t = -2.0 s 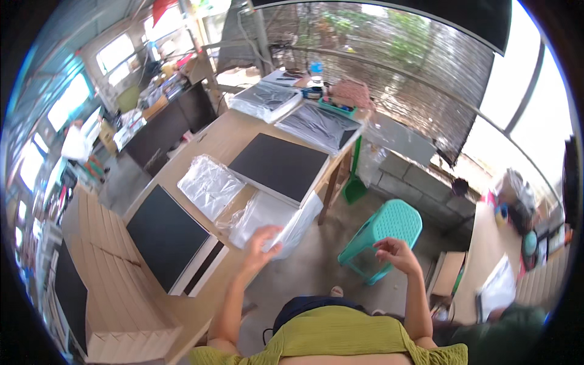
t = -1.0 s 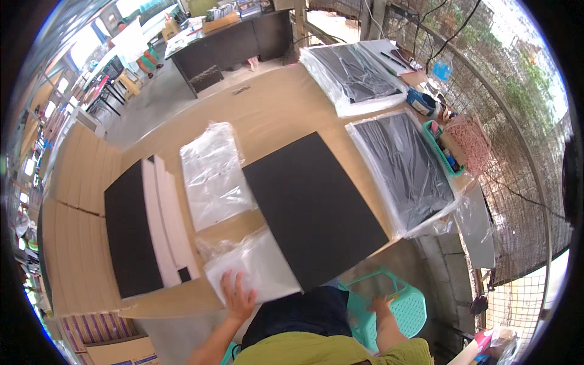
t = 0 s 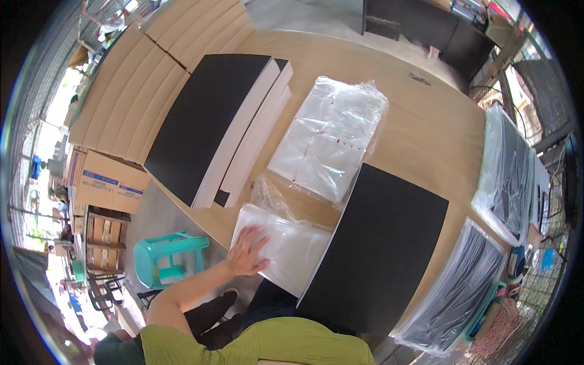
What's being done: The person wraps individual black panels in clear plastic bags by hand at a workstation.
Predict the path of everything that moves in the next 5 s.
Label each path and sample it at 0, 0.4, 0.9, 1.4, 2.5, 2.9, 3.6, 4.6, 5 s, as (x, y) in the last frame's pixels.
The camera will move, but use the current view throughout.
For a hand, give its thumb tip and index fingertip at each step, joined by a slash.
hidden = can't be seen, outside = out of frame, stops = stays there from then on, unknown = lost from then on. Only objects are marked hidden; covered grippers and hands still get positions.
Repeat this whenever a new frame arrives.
clear plastic bag: (285, 248) (285, 248) (290, 242) (286, 250) (278, 271) (277, 274) (279, 272) (300, 318) (309, 333)
left hand: (269, 261)/(269, 236) (271, 257)/(267, 232) (257, 245)/(242, 235) (257, 232)/(254, 229) (258, 250)/(249, 232) (263, 245)/(252, 227) (270, 245)/(259, 223) (249, 359)/(264, 360) (226, 302)/(245, 329)
right hand: (356, 336)/(363, 327) (367, 324)/(371, 314) (364, 295)/(362, 285) (350, 310)/(342, 301) (279, 242)/(281, 239) (279, 247)/(277, 247) (290, 247)/(288, 250) (338, 307)/(342, 296) (375, 353)/(371, 340)

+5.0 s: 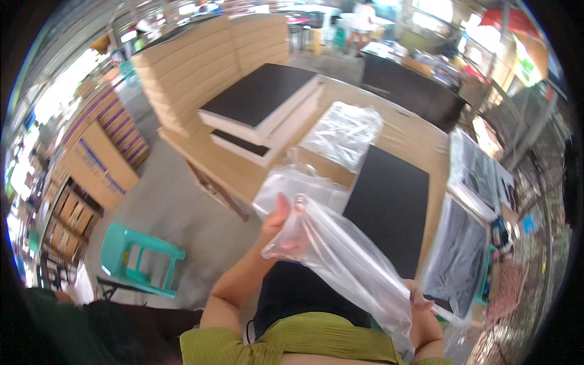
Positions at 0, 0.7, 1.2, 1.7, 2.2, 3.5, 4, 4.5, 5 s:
black panel with white back: (390, 208) (389, 213) (400, 228) (419, 154) (378, 244) (468, 246) (458, 261) (461, 266) (461, 266)
clear plastic bag: (342, 265) (371, 272) (390, 261) (431, 130) (394, 195) (469, 246) (458, 261) (461, 266) (461, 266)
left hand: (274, 199)/(293, 223) (330, 247)/(327, 230) (334, 229)/(371, 197) (373, 136)/(369, 126) (320, 224)/(332, 195) (414, 294)/(425, 280) (407, 318)/(423, 296) (399, 320)/(424, 298) (394, 316)/(418, 295)
right hand: (406, 298)/(395, 290) (414, 284)/(420, 271) (463, 277)/(459, 267) (483, 178)/(477, 179) (433, 250)/(439, 225) (468, 315)/(469, 308) (459, 323)/(461, 316) (479, 307)/(486, 303) (483, 298)/(485, 300)

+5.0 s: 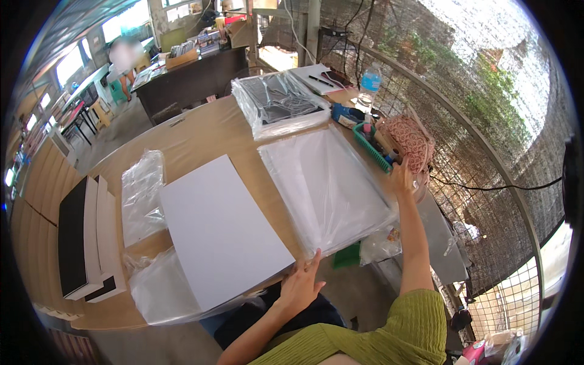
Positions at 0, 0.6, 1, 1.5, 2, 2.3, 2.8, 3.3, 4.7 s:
black panel with white back: (324, 189) (324, 189) (323, 192) (298, 207) stops
clear plastic bag: (324, 189) (324, 189) (323, 192) (298, 207) stops
clear plastic bag: (162, 288) (162, 288) (162, 288) (162, 288) (173, 288) (177, 297) (173, 294) (179, 283) (190, 314)
left hand: (323, 282)/(318, 250) (328, 260)/(328, 241) (319, 254)/(315, 238) (282, 278)/(273, 263) (140, 302)/(136, 302) (137, 289)/(137, 290) (135, 281)/(127, 267) (179, 298)/(163, 281) (178, 315)/(196, 318)
right hand: (390, 170)/(394, 169) (382, 195)/(382, 184) (386, 228)/(380, 210) (391, 208)/(389, 193) (178, 278)/(162, 272) (147, 287)/(140, 280) (139, 265)/(136, 264) (135, 254)/(133, 254) (194, 292)/(186, 289)

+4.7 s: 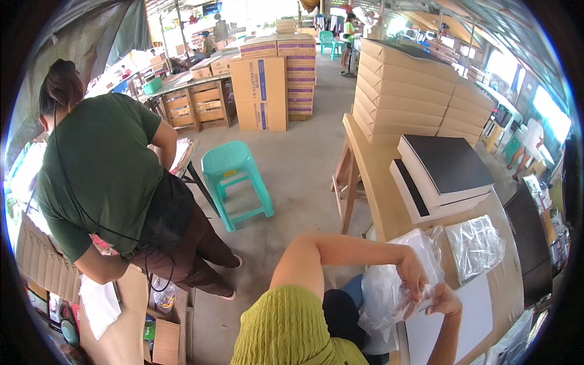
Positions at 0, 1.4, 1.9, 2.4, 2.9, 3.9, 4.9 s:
black panel with white back: (456, 319) (456, 319) (451, 329) (445, 338) (511, 317) (417, 341) (419, 348)
clear plastic bag: (394, 297) (437, 313) (404, 360) (410, 364) (538, 301) (431, 336) (420, 348)
left hand: (418, 305)/(405, 315) (427, 255)/(435, 277) (396, 320)/(415, 309) (419, 328)/(446, 305) (527, 261)/(537, 225) (366, 309)/(394, 300) (330, 328)/(354, 329)
right hand: (425, 318)/(423, 305) (458, 364)/(459, 356) outside outside unknown

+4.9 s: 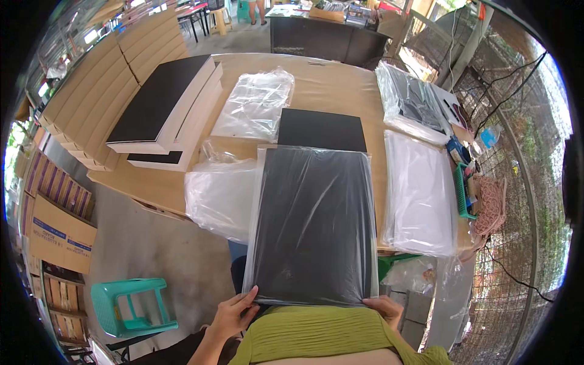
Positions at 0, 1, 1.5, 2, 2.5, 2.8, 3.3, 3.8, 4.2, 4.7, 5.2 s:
black panel with white back: (313, 226) (422, 193) stops
black panel with white back: (322, 132) (322, 132) (322, 132) (322, 132) (322, 132) (322, 132) (322, 132) (322, 132) (322, 132) (322, 132) (323, 170)
clear plastic bag: (313, 226) (422, 193) stops
clear plastic bag: (221, 198) (221, 198) (239, 198) (228, 205) (226, 209) (226, 209) (251, 276) (275, 260) (290, 262) (292, 244) (320, 235)
left hand: (252, 306)/(257, 287) (389, 250)/(400, 238) (217, 193)/(214, 187) (222, 200)/(210, 191) (222, 186)/(206, 162) (225, 185)/(221, 175) (228, 283)/(247, 285) (256, 262)/(268, 258) (199, 196)/(224, 214) (215, 187)/(227, 200) (270, 221)/(261, 214)
right hand: (370, 307)/(366, 302) (456, 252)/(456, 249) (434, 222)/(432, 216) (238, 188)/(234, 180) (233, 176)/(231, 175) (238, 163)/(234, 161) (299, 276)/(287, 279) (387, 252)/(364, 261) (394, 243)/(340, 255) (393, 278)/(349, 276) (381, 235)/(379, 225)

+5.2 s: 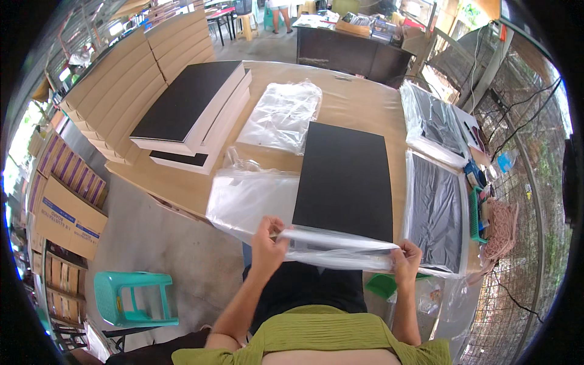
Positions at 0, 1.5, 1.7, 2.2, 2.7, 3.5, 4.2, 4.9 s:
black panel with white back: (345, 185) (363, 117) (372, 123) (322, 242) (322, 241) (438, 211) stops
clear plastic bag: (338, 249) (374, 88) (382, 83) (323, 219) (322, 241) (438, 211) stops
left hand: (290, 232)/(281, 224) (301, 113)/(294, 92) (307, 144)/(296, 119) (254, 268)/(255, 241) (253, 318)/(265, 293) (402, 265)/(418, 253) (271, 208)/(271, 202) (226, 198)/(218, 189)
right hand: (395, 253)/(394, 243) (447, 137)/(440, 133) (428, 149)/(440, 131) (384, 267)/(376, 253) (384, 318)/(378, 309) (472, 267)/(473, 263) (467, 256)/(468, 253) (254, 190)/(252, 182)

